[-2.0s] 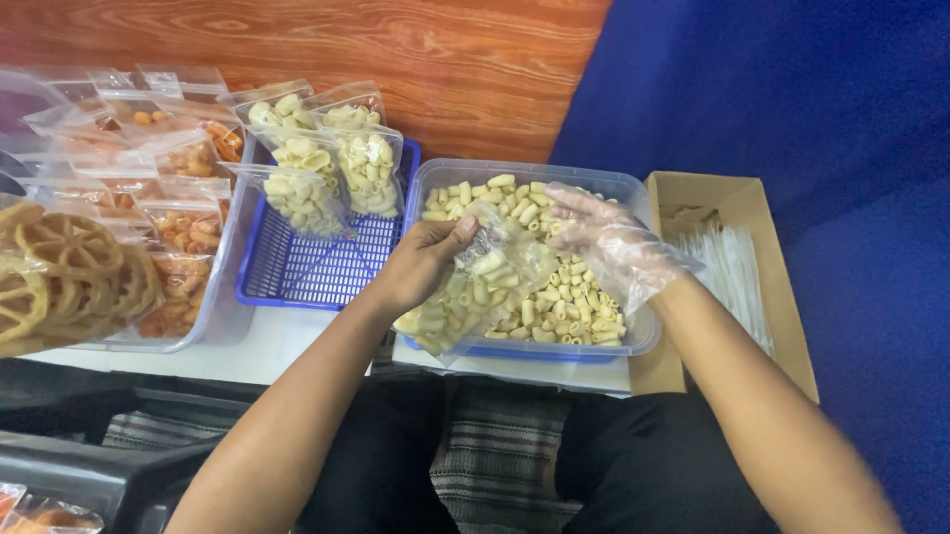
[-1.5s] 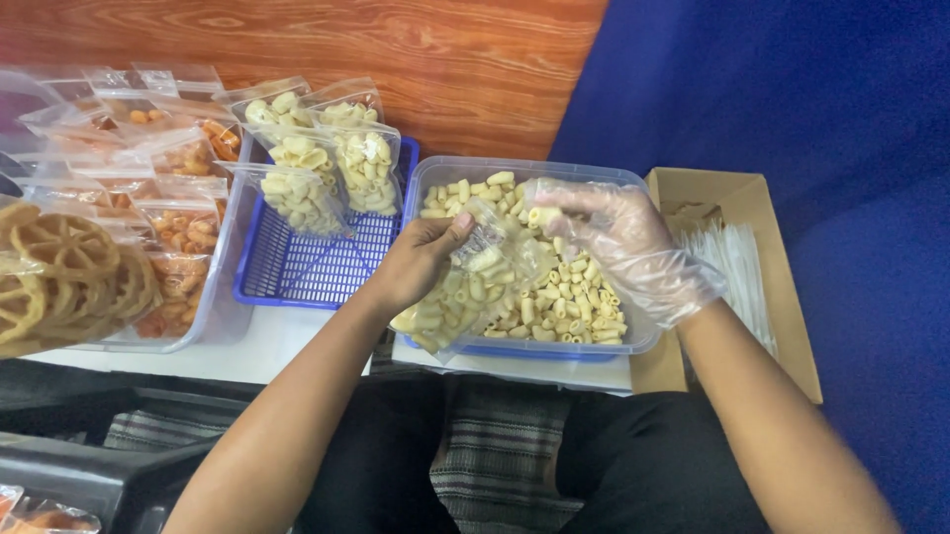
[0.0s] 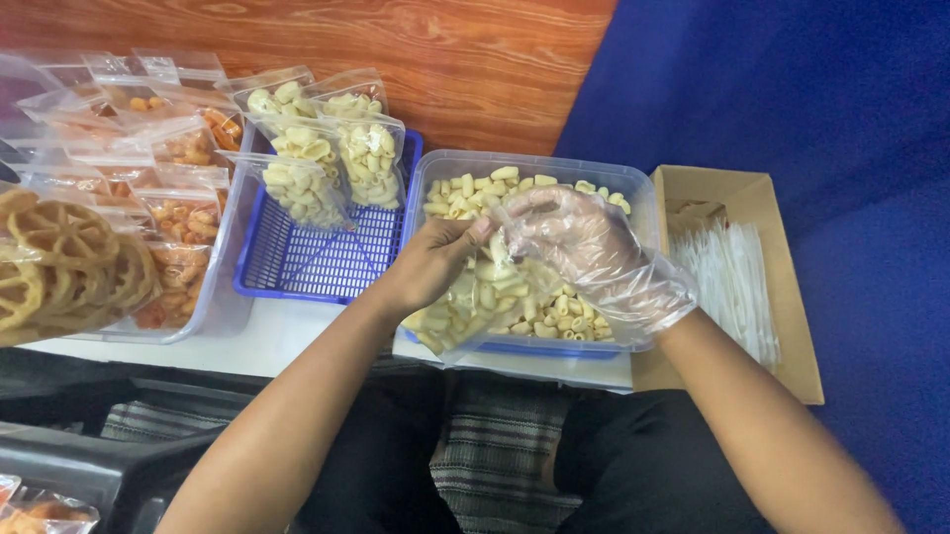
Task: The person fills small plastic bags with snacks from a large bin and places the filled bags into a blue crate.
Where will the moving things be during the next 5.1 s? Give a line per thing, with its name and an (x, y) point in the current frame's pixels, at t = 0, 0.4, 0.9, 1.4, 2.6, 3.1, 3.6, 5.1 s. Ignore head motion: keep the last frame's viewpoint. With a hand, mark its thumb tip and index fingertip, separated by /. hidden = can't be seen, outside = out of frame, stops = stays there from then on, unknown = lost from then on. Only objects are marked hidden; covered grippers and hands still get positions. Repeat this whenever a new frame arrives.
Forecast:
left hand: (488, 218)/(503, 250) (500, 224)/(511, 260) (462, 204)/(478, 234) (488, 215)/(501, 243) (478, 214)/(494, 238) (489, 217)/(504, 240) (480, 216)/(499, 239) (465, 201)/(477, 236)
right hand: (503, 244)/(509, 212) (494, 250)/(487, 208) (550, 222)/(524, 198) (499, 274)/(497, 269) (511, 275)/(507, 219) (499, 286)/(495, 236) (491, 280)/(486, 245) (512, 254)/(494, 210)

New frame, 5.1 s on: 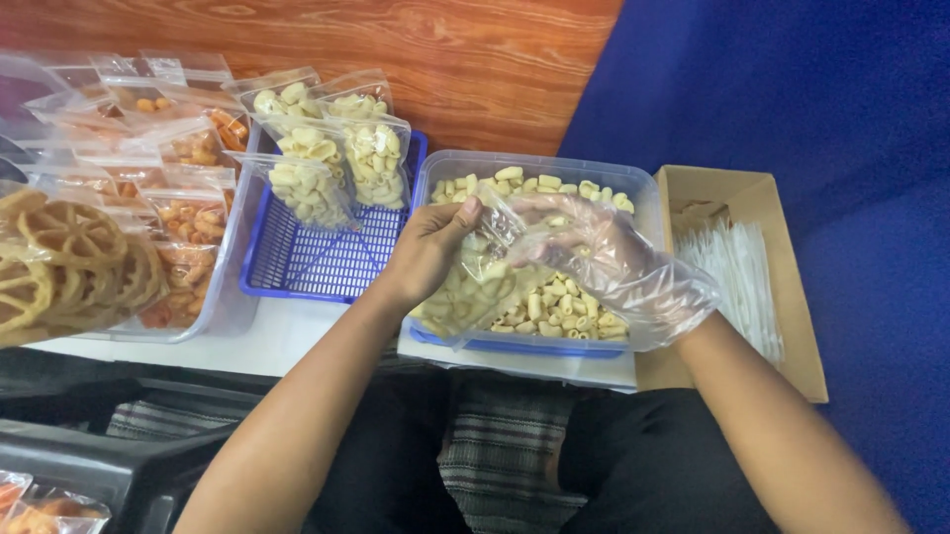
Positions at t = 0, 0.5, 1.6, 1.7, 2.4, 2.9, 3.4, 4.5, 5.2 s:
left hand: (474, 201)/(485, 236) (487, 191)/(503, 234) (489, 193)/(508, 231) (483, 195)/(499, 231) (485, 187)/(503, 225) (474, 191)/(493, 220) (471, 194)/(491, 225) (480, 204)/(495, 231) (495, 206)/(513, 231)
right hand: (522, 254)/(505, 210) (511, 295)/(500, 219) (514, 261)/(518, 230) (534, 262)/(519, 229) (530, 245)/(521, 200) (526, 260)/(525, 254) (524, 257)/(519, 243) (548, 249)/(523, 230) (520, 298)/(500, 244)

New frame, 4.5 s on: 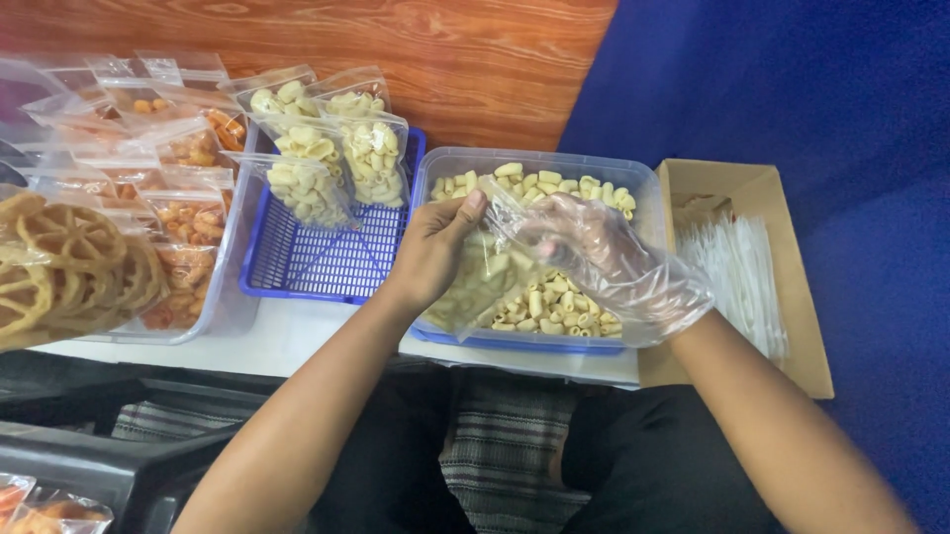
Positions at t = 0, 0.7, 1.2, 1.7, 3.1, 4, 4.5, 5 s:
pale tube snack piece: hidden hidden hidden hidden (536, 227) (513, 223) hidden hidden
left hand: (475, 200)/(492, 226) (491, 202)/(510, 226) (482, 204)/(499, 233) (455, 201)/(473, 224) (453, 206)/(467, 229) (465, 199)/(479, 224) (458, 203)/(474, 230) (484, 186)/(500, 221)
right hand: (543, 244)/(518, 225) (516, 294)/(496, 240) (586, 247)/(522, 232) (545, 242)/(542, 250) (537, 229)/(533, 232) (525, 227)/(527, 209) (530, 226)/(523, 207) (495, 270)/(495, 218)

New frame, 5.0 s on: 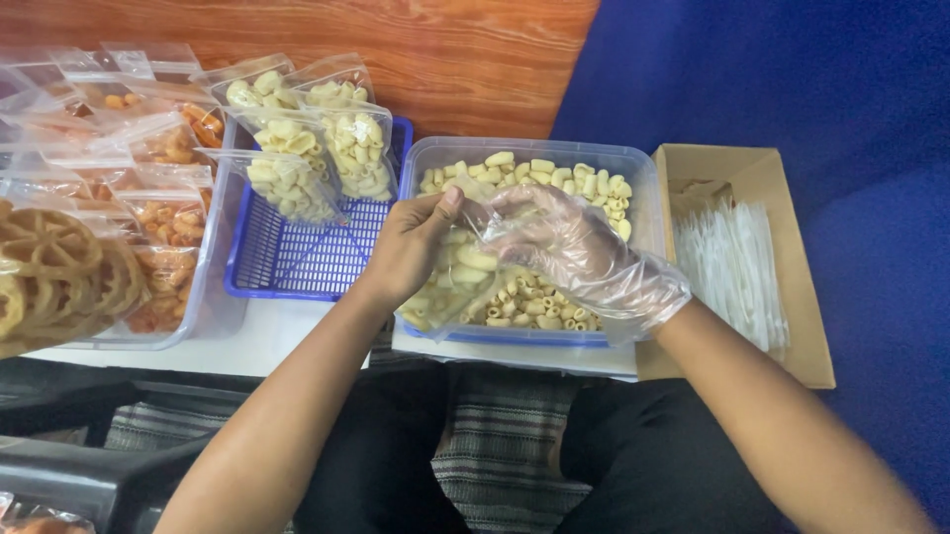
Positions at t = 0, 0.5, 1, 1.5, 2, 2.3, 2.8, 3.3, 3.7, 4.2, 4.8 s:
left hand: (469, 179)/(488, 215) (473, 186)/(489, 227) (450, 187)/(466, 223) (453, 185)/(470, 219) (471, 191)/(482, 232) (462, 183)/(478, 226) (460, 184)/(478, 224) (459, 194)/(474, 233) (451, 189)/(469, 222) (443, 189)/(462, 223) (435, 188)/(454, 223)
right hand: (483, 267)/(482, 213) (494, 244)/(486, 196) (496, 244)/(508, 198) (496, 255)/(502, 202) (503, 267)/(491, 211) (502, 261)/(494, 214) (501, 260)/(501, 210) (492, 258)/(489, 211) (504, 269)/(497, 204) (511, 249)/(512, 240) (561, 192)/(531, 198)

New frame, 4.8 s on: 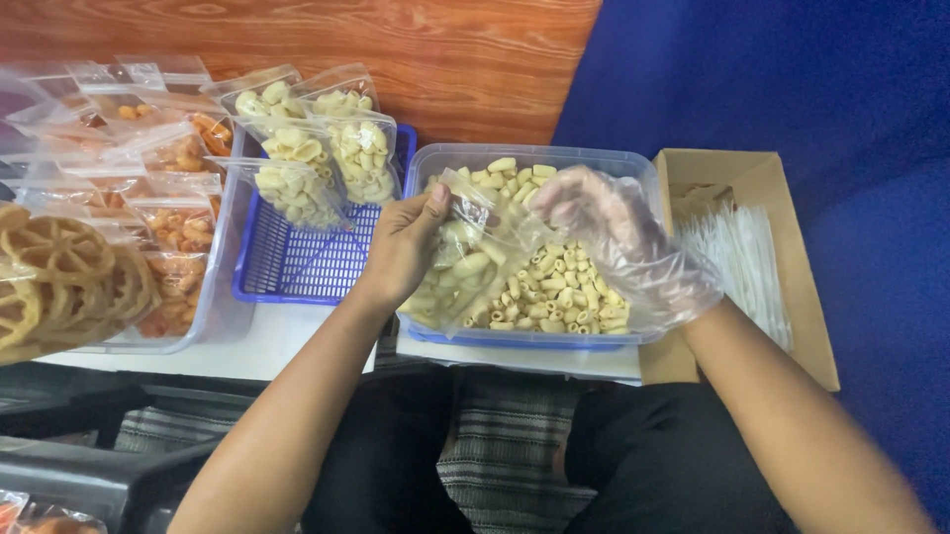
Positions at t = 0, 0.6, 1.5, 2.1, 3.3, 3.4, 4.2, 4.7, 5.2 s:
left hand: (440, 193)/(459, 227) (438, 196)/(454, 232) (441, 197)/(459, 226) (445, 197)/(463, 223) (451, 195)/(466, 226) (448, 194)/(465, 226) (501, 222)/(496, 215) (526, 284)/(510, 236) (516, 280)/(501, 241)
right hand: (563, 196)/(534, 202) (517, 283)/(515, 267) (538, 193)/(530, 173) (554, 206)/(542, 198) (516, 219)/(498, 200) (510, 253)/(494, 217) (519, 227)/(501, 205) (524, 251)/(511, 168) (518, 240)/(510, 157)

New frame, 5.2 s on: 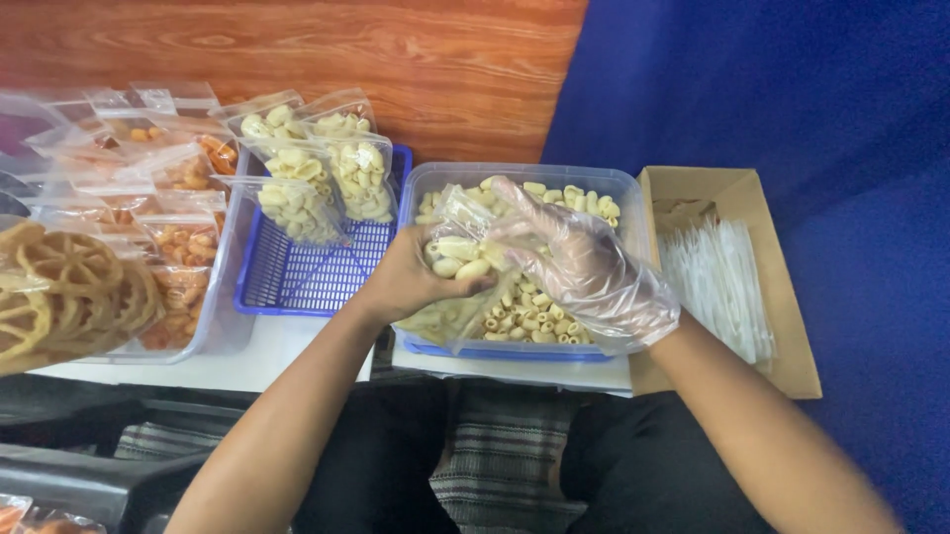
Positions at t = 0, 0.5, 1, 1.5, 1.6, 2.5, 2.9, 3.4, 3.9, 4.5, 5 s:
clear zip bag of pale tube snacks: (457, 276) (447, 288) (455, 295) (456, 288) (452, 287) (463, 287) (453, 289) (454, 290) (459, 293) (459, 296) (452, 294)
pale tube snack piece: hidden hidden hidden hidden hidden hidden hidden hidden hidden (501, 238) (469, 245)
left hand: (502, 291)/(488, 254) (502, 301)/(483, 268) (491, 297)/(477, 281) (488, 290)/(479, 275) (488, 285)/(480, 269) (492, 287)/(489, 264) (475, 282)/(469, 264) (483, 294)/(479, 274) stops
right hand: (502, 252)/(491, 175) (488, 271)/(473, 210) (489, 272)/(470, 216) (489, 273)/(480, 207) (488, 262)/(486, 192) (577, 245)/(536, 161) (534, 292)/(526, 277) (497, 284)/(486, 288) (507, 257)/(499, 243) (523, 247)/(501, 222) (496, 259)/(494, 241)

